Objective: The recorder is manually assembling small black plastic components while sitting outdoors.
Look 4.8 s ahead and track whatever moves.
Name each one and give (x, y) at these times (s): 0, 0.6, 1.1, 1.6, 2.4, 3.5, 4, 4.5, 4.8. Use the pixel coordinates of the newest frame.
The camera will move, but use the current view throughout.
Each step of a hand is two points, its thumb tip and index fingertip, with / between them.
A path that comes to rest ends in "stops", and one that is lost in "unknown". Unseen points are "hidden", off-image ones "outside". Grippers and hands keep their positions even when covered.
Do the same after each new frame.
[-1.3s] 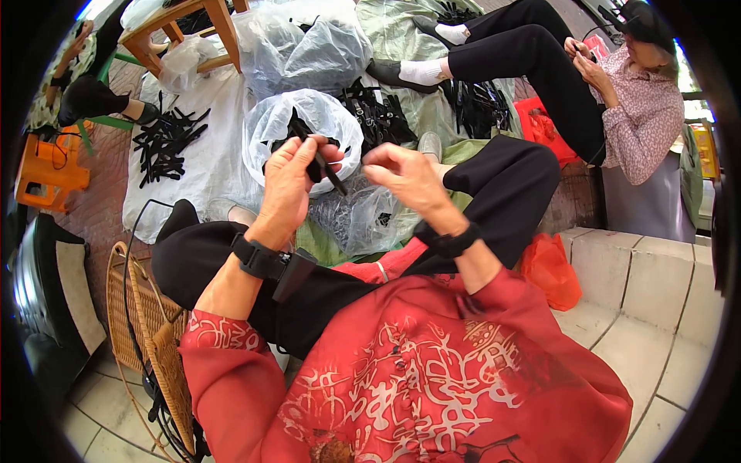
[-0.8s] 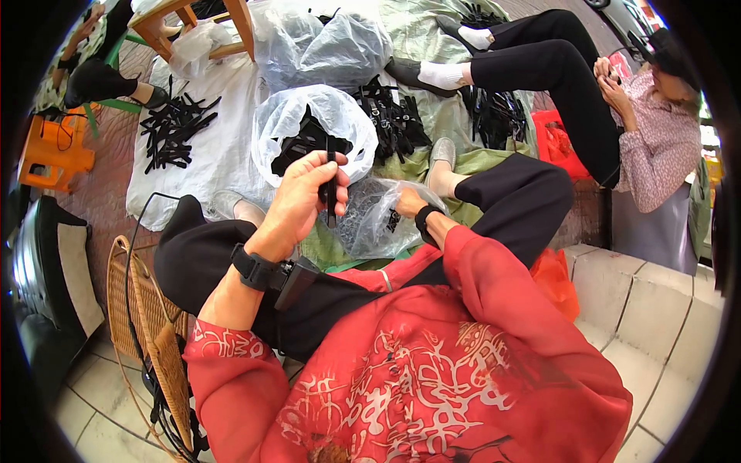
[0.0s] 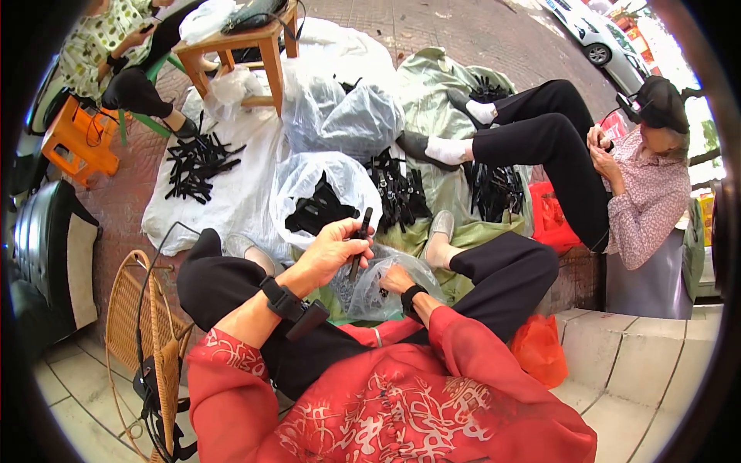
black strap: (360, 243) (348, 239) (355, 242) (355, 264) (396, 257) (386, 262) (383, 264) stops
small metal ring: hidden hidden (381, 252) (377, 245) (370, 233) (371, 235) (373, 237) (375, 242) (377, 244)
left hand: (367, 243)/(372, 233) (358, 230)/(367, 228) (359, 245)/(361, 235) (372, 238)/(376, 246) (365, 230)/(371, 238) (367, 236)/(373, 229) (366, 233)/(374, 235) (368, 239)/(374, 239) (371, 242)/(376, 235)
right hand: (379, 281)/(383, 278) (398, 279)/(399, 283) (390, 251)/(386, 249) (378, 255)/(381, 252) (398, 229)/(386, 229) (385, 248)/(376, 248) (383, 252)/(375, 254) stops

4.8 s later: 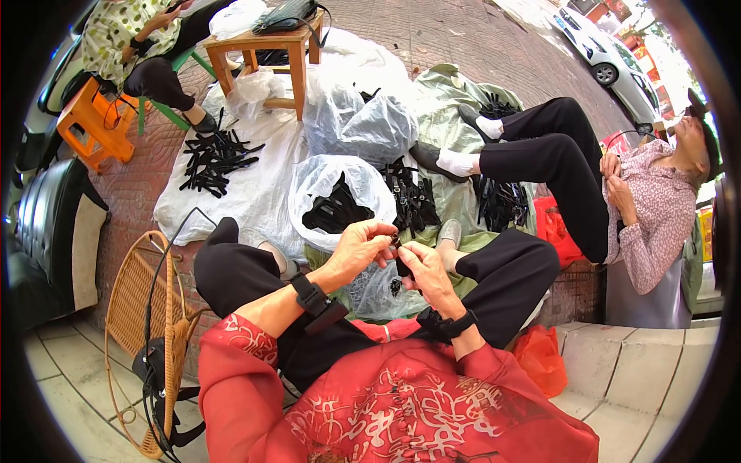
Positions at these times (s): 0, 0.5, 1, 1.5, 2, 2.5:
black strap: (402, 265) (394, 258) (393, 256) (391, 250) (377, 259) (381, 263)
left hand: (390, 238)/(395, 232) (388, 233)/(390, 233) (386, 226)/(391, 226) (391, 230)/(396, 229) (395, 231)/(400, 236) (395, 235)/(402, 249)
right hand: (401, 250)/(394, 256) (392, 264)/(388, 253) (397, 262)/(389, 268) (396, 255)/(388, 262) (384, 259)/(385, 262) (410, 236)/(405, 237)

